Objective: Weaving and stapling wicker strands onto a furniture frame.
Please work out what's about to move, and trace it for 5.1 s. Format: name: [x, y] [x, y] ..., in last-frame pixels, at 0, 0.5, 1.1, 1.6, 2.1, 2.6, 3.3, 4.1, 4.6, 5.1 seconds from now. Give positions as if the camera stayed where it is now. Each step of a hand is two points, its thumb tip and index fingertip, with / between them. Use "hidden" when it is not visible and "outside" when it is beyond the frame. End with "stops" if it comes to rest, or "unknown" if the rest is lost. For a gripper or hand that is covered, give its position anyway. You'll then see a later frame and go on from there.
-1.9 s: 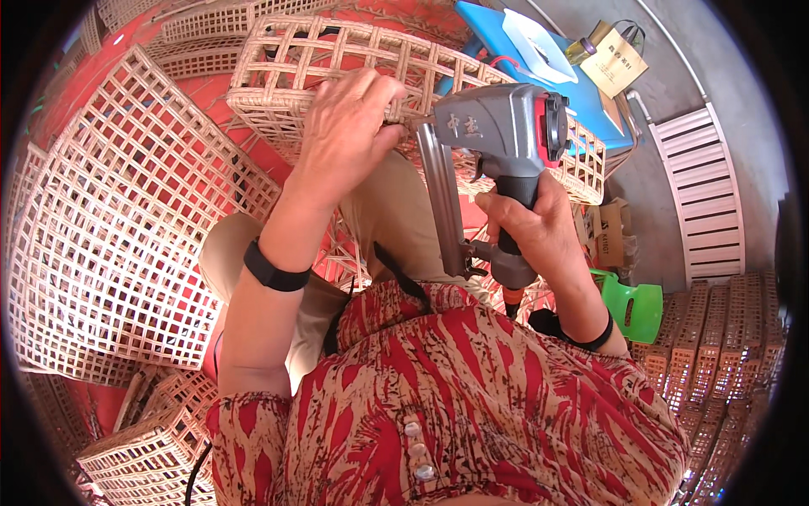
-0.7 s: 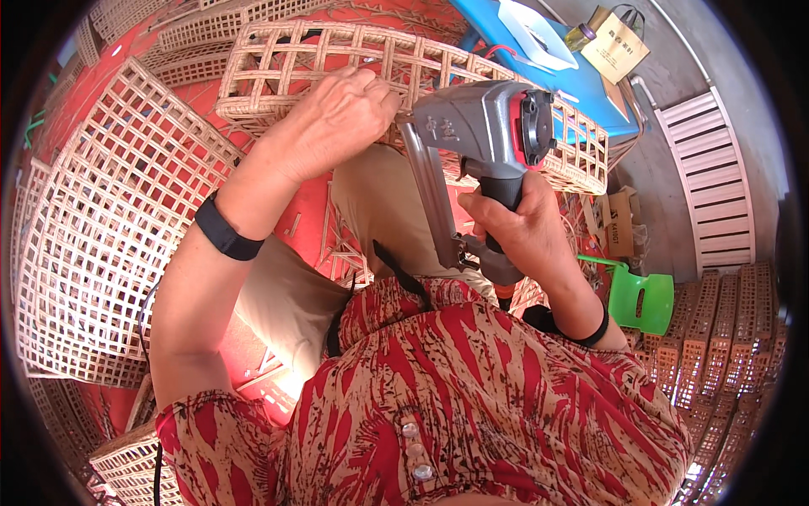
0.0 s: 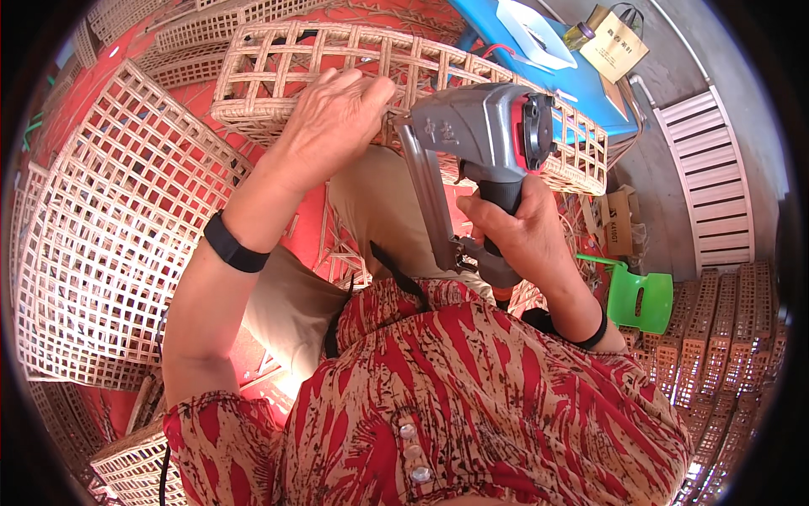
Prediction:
gray pneumatic staple gun: [477, 134] [476, 134] [481, 130] [499, 129] [499, 135] [512, 124] [521, 131] [517, 128] [498, 105] [508, 130]
left hand: [364, 107]/[377, 99] [369, 112]/[384, 102] [379, 129]/[389, 104] [386, 121]/[397, 81] [396, 122]/[405, 81] [400, 114]/[411, 73] [410, 116]/[410, 92] [409, 114]/[418, 95] [403, 112]/[410, 89] [397, 120]/[396, 97]
right hand: [469, 203]/[475, 204] [466, 200]/[472, 199] [468, 197]/[476, 203] [481, 197]/[488, 194] [481, 210]/[492, 202] [487, 196]/[498, 185] [497, 208]/[508, 194] [494, 195]/[504, 186] [478, 176]/[492, 166] [487, 199]/[495, 185]

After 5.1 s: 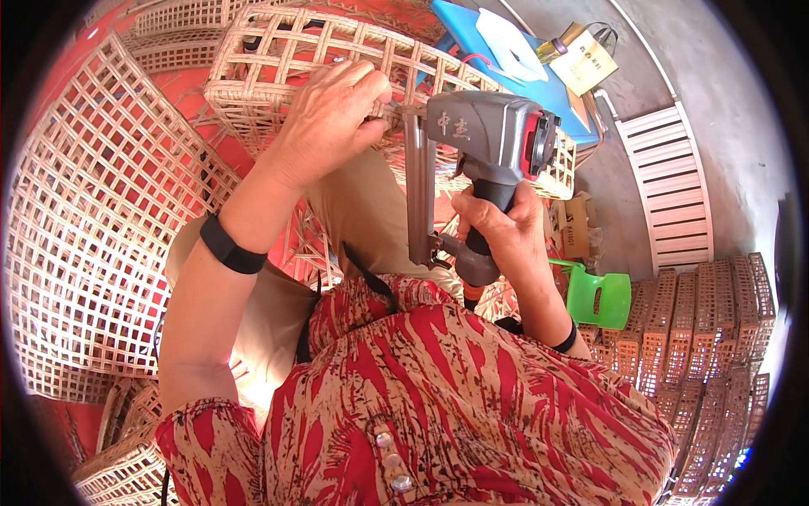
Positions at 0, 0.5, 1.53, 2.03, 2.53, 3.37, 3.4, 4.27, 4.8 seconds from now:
gray pneumatic staple gun: [484, 137] [466, 145] [448, 140] [458, 141] [480, 135] [464, 137] [462, 137] [477, 131] [472, 136]
left hand: [378, 120]/[380, 97] [370, 121]/[374, 105] [354, 104]/[358, 103] [367, 102]/[369, 102] [373, 103]/[371, 106] [369, 106]/[371, 107] [369, 106]/[370, 108] [378, 124]/[385, 102] [374, 120]/[389, 95]
right hand: [461, 200]/[467, 188] [450, 206]/[453, 197] [434, 205]/[441, 194] [442, 208]/[449, 193] [456, 205]/[463, 191] [448, 206]/[456, 189] [448, 207]/[456, 191] [454, 197]/[460, 178] [452, 206]/[457, 197]

